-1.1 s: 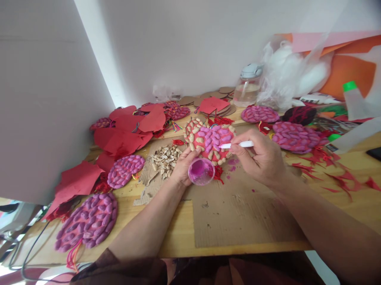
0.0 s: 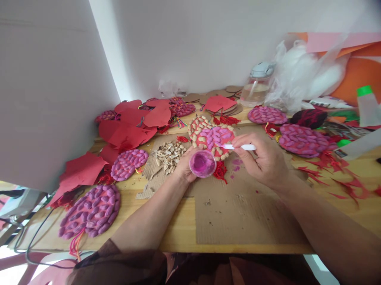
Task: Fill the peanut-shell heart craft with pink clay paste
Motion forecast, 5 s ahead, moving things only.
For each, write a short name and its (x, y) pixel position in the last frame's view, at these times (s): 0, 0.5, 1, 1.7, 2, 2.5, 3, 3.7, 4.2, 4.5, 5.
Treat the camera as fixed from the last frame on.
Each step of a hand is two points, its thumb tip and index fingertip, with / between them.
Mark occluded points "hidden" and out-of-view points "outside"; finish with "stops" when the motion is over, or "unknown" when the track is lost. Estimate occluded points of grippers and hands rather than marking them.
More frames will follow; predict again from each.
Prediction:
small clear cup of pink paste: (202, 163) (203, 164) (209, 170) (212, 171) (212, 171) (208, 170) (208, 169) stops
white brush pen: (239, 147) (239, 147) (237, 148) (233, 153) (233, 153) (169, 206) (198, 185) (220, 169) (217, 166) (215, 169) (223, 170)
left hand: (205, 145)/(200, 149) (206, 145)/(200, 148) (210, 147)/(206, 146) (214, 150)/(209, 150) (212, 150)/(209, 148) (212, 149)/(207, 146) unknown
right hand: (238, 148)/(236, 147) (237, 148)/(235, 146) (236, 149)/(232, 148) (232, 153)/(230, 153) (232, 153)/(229, 153) (193, 240)/(177, 244) unknown

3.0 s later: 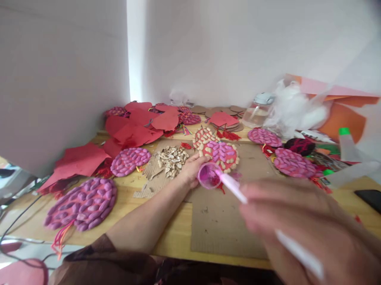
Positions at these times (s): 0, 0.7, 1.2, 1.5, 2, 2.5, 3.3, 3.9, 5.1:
white brush pen: (206, 188) (223, 178) (220, 176) (218, 178) (227, 179) (249, 168) (238, 164) stops

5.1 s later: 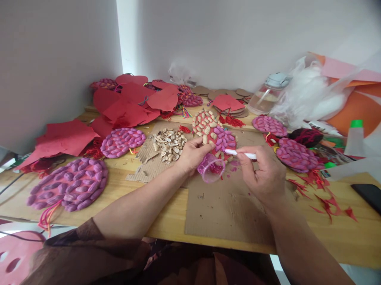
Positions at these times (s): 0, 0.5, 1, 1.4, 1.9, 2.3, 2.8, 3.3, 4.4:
red heart craft with pink and plain peanut shells: (221, 141) (222, 141) (221, 142) (220, 140) (220, 139) (223, 137) (224, 136) (226, 135) (218, 129)
small clear cup of pink paste: (213, 168) (212, 169) (212, 166) (209, 165) (209, 164) (209, 164) (210, 165) (210, 165) (210, 160)
white brush pen: (240, 154) (240, 154) (243, 154) (244, 153) (244, 153) (246, 153) (244, 154) (244, 154) (229, 162)
left hand: (219, 144)/(216, 143) (220, 144)/(216, 144) (217, 144)/(214, 142) (215, 143)/(211, 142) (214, 142)/(210, 140) (216, 141)/(212, 139) (217, 141)/(212, 139) (219, 142)/(213, 140) (214, 137)/(209, 135)
right hand: (240, 154)/(237, 153) (239, 153)/(237, 152) (243, 152)/(240, 152) (245, 152)/(243, 151) (246, 152)/(244, 151) (249, 153)/(245, 151) (248, 154)/(244, 153) (249, 153)/(245, 152) (229, 162)/(225, 160)

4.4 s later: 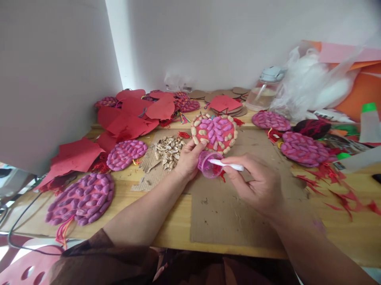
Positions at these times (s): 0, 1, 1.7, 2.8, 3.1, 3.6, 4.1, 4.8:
red heart craft with pink and plain peanut shells: (214, 131) (217, 134) (219, 134) (222, 135) (223, 136) (225, 137) (226, 138) (223, 136)
small clear cup of pink paste: (210, 164) (211, 166) (211, 166) (213, 168) (214, 170) (215, 172) (215, 173) (213, 169)
white brush pen: (226, 165) (220, 167) (220, 169) (252, 146) (249, 148) (247, 151) stops
left hand: (210, 140)/(207, 138) (213, 142)/(209, 141) (214, 143)/(210, 141) (216, 143)/(212, 141) (217, 144)/(214, 141) (218, 145)/(215, 143) (219, 146)/(217, 144) (217, 144)/(213, 141)
right hand: (226, 165)/(222, 163) (220, 169)/(215, 167) (219, 170)/(214, 169) (260, 145)/(252, 144) (254, 147)/(249, 146) stops

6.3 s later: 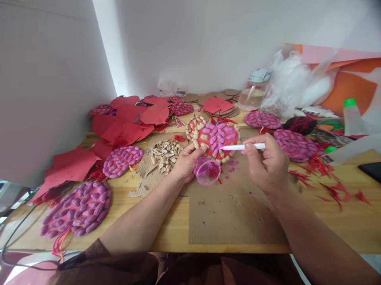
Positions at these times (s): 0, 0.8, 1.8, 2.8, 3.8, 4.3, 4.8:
red heart craft with pink and plain peanut shells: (217, 138) (214, 137) (210, 132) (209, 129) (211, 132) stops
small clear cup of pink paste: (207, 171) (208, 169) (203, 166) (202, 164) (198, 165) stops
white brush pen: (243, 147) (236, 151) (229, 154) (227, 155) (229, 155) stops
left hand: (211, 145)/(208, 144) (210, 145)/(207, 143) (203, 142)/(199, 140) (203, 141)/(198, 139) (202, 142)/(198, 141) stops
right hand: (246, 145)/(245, 145) (238, 150)/(237, 152) (233, 154)/(231, 156) stops

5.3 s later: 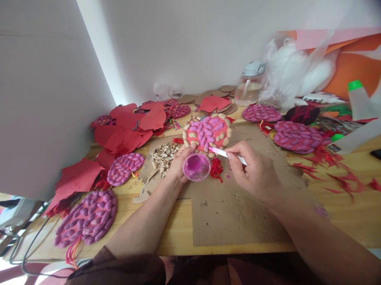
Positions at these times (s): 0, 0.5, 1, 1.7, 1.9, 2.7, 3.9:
red heart craft with pink and plain peanut shells: (207, 132) (208, 133) (207, 133) (213, 138) (215, 141) (217, 145) (220, 147)
small clear cup of pink paste: (196, 166) (203, 168) (203, 167) (207, 172) (208, 173) (209, 176) (211, 178)
left hand: (198, 143)/(196, 142) (201, 143)/(198, 139) (201, 143)/(198, 140) (207, 147)/(205, 146) (209, 148)/(207, 147) (214, 153)/(210, 152) (216, 154)/(213, 152)

